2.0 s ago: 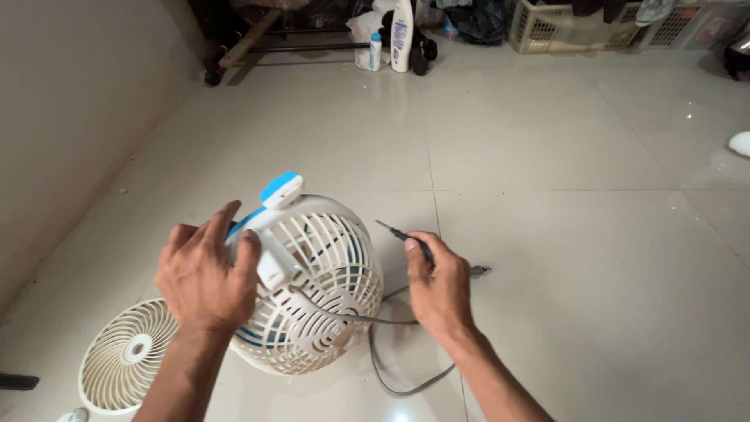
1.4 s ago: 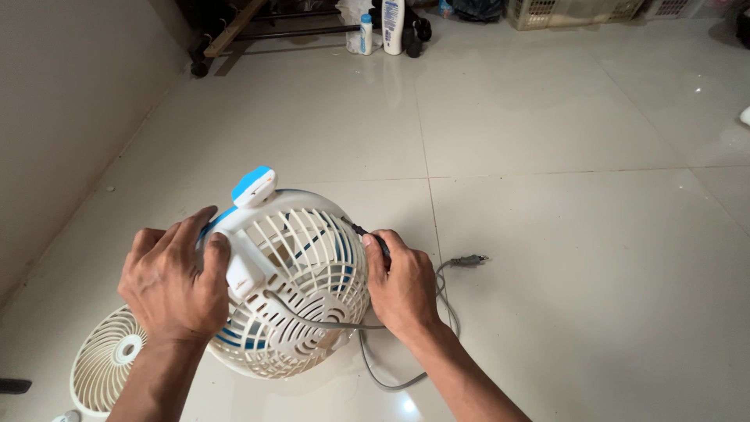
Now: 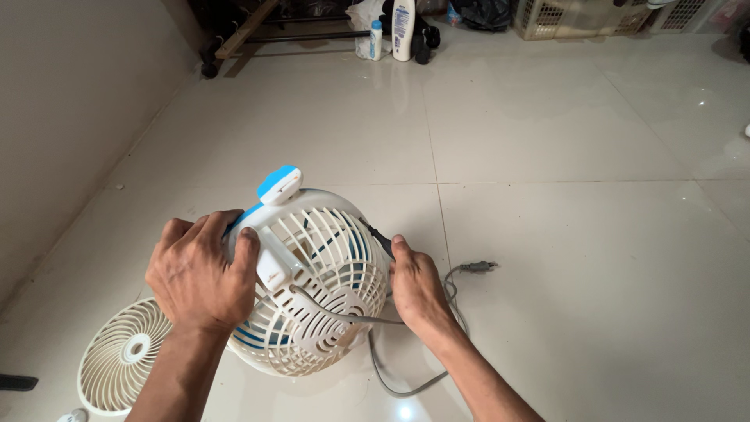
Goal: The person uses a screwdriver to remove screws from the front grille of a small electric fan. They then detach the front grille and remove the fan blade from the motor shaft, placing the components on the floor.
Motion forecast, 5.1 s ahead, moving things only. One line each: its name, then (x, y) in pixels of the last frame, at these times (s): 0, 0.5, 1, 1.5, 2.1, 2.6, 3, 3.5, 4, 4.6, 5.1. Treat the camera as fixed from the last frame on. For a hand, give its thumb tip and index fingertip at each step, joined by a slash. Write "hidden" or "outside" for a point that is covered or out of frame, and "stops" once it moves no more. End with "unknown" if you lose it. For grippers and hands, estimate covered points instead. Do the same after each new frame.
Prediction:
white and blue electric fan: (305, 280) (301, 278) (306, 282) (307, 282) (296, 283) stops
black-handled screwdriver: (380, 238) (381, 242) (393, 246) (407, 253) (338, 217) (325, 215) (314, 212) (305, 221) (316, 212) (308, 214) (310, 219)
right hand: (399, 236)/(397, 280) (386, 259)/(396, 256) (384, 248)/(382, 228) (393, 254)/(388, 245) (335, 223)/(341, 220) (323, 216)/(342, 232) (323, 210)/(336, 238) (302, 225)/(308, 218) (326, 218)/(332, 218) (319, 221)/(324, 215) (320, 231)/(313, 219)

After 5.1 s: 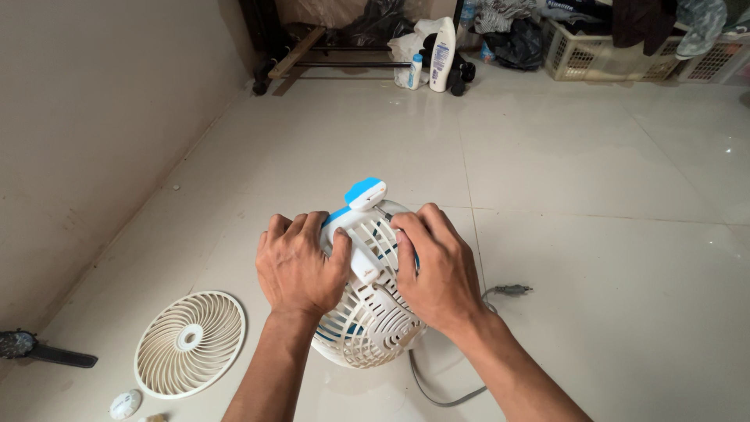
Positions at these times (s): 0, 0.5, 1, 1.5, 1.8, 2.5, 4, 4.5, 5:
white and blue electric fan: (367, 285) (373, 283) (372, 285) (373, 287) (337, 309) (315, 326) (424, 293) stops
black-handled screwdriver: (395, 226) (475, 230) (445, 270) (468, 241) (424, 222) (387, 233) (481, 221) stops
left hand: (341, 233)/(326, 222) (343, 236)/(327, 222) (338, 238)/(325, 222) (296, 273)/(295, 243) (243, 304)/(267, 305) (217, 323)/(234, 308) (363, 280)/(352, 253) (360, 284)/(348, 254) (379, 242)/(372, 228)
right hand: (403, 237)/(397, 226) (469, 238)/(461, 245) (441, 283)/(424, 282) (456, 253)/(455, 259) (412, 243)/(427, 248) (375, 254)/(395, 249) (474, 239)/(486, 238) stops

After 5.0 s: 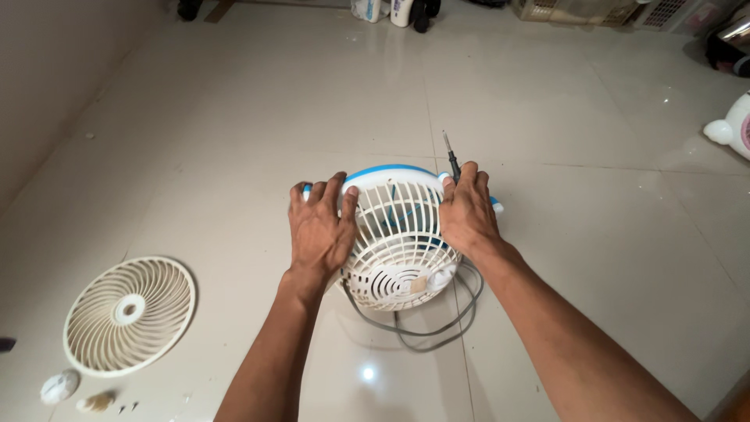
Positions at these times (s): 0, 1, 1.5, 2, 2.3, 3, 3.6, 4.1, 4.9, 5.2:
white and blue electric fan: (396, 237) (387, 230) (384, 231) (380, 227) (382, 228) (394, 228) (393, 226) (393, 226) (389, 227) (386, 230)
black-handled screwdriver: (454, 162) (408, 188) (396, 187) (391, 179) (402, 185) stops
left hand: (352, 190)/(342, 174) (350, 184)/(339, 177) (351, 189)/(339, 177) (349, 190)/(338, 180) (350, 189)/(339, 180) (355, 191)/(343, 181) (353, 193)/(340, 181) (356, 192)/(343, 181) (363, 188)/(358, 171) (360, 191)/(352, 175)
right hand: (449, 181)/(460, 179) (408, 197)/(418, 190) (398, 189)/(411, 201) (402, 200)/(395, 188) (408, 198)/(418, 189) (414, 191)/(424, 227) (409, 200)/(416, 205) (408, 192)/(421, 203) (406, 193)/(413, 203) (409, 190)/(417, 193)

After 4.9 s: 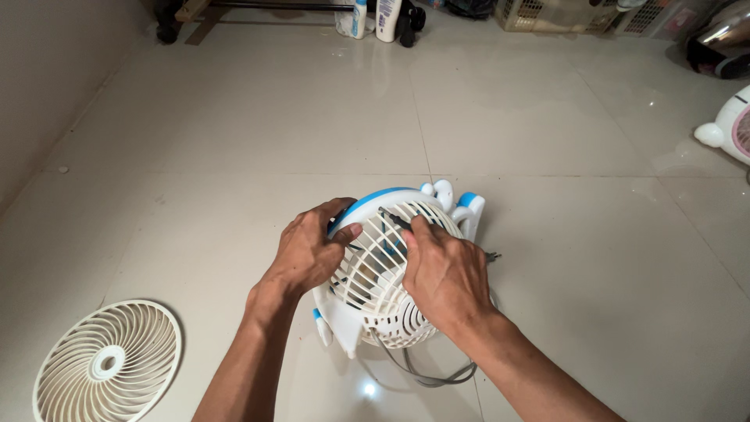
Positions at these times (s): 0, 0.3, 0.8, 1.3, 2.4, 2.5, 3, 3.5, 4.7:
right hand: (406, 233)/(414, 242) (409, 228)/(418, 230) (406, 223)/(412, 232) (400, 223)/(408, 224) (406, 233)/(403, 225) (414, 246)/(396, 228) (409, 219)/(413, 230) (408, 215)/(415, 219) (402, 226)/(409, 227)

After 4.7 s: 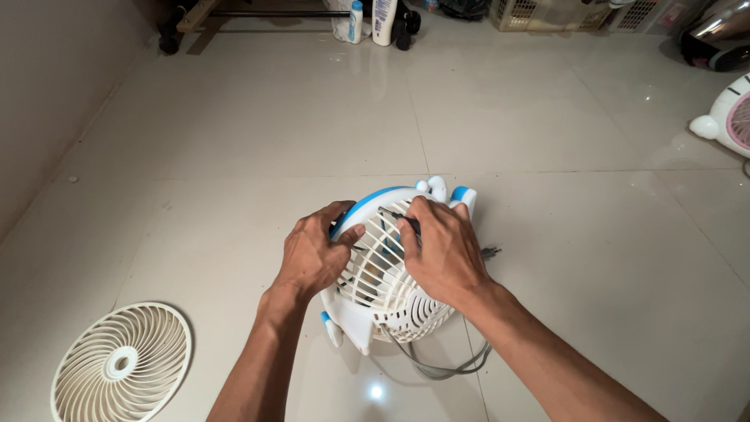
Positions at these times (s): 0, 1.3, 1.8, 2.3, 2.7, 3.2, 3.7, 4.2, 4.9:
white and blue electric fan: (389, 264) (393, 265) (394, 263) (395, 263) (394, 263) (385, 268) (377, 270) (376, 268) (372, 273)
black-handled screwdriver: (401, 217) (407, 216) (406, 215) (406, 217) (403, 217) (454, 208) (482, 231) (453, 256) (443, 266)
left hand: (362, 228)/(353, 209) (365, 229)/(359, 209) (364, 228)/(355, 208) (364, 228)/(355, 210) (364, 229)/(356, 209) (340, 234)/(337, 215) (319, 246)/(316, 220) (320, 245)/(319, 222) (385, 233)/(354, 197)
right hand: (404, 222)/(411, 223) (409, 222)/(415, 209) (414, 219)/(416, 212) (406, 230)/(412, 213) (415, 222)/(417, 223) (464, 208)/(464, 204) (497, 233)/(483, 240) (462, 264)/(444, 265) (448, 273)/(436, 279)

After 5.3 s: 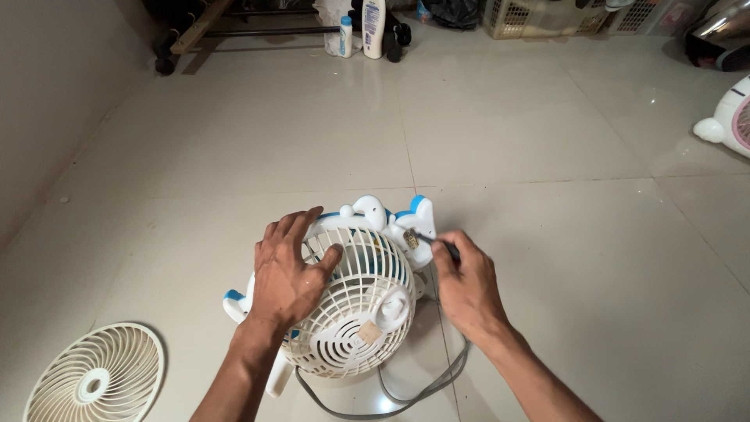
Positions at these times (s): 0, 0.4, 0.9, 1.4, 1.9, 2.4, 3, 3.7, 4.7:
black-handled screwdriver: (436, 243) (401, 220) (389, 213) (379, 211) (380, 211) (383, 210) (379, 210) (371, 210) (442, 244)
left hand: (338, 252)/(319, 210) (338, 254)/(316, 210) (344, 258)/(321, 210) (341, 257)/(322, 213) (340, 257)/(300, 199) (340, 256)/(299, 200) stops
right hand: (437, 247)/(438, 249) (403, 226)/(410, 224) (395, 217)/(405, 234) (385, 225)/(392, 231) (386, 213)/(398, 212) (385, 215)/(395, 208) (392, 220)/(397, 219) (388, 231)/(376, 217) (438, 249)/(442, 241)

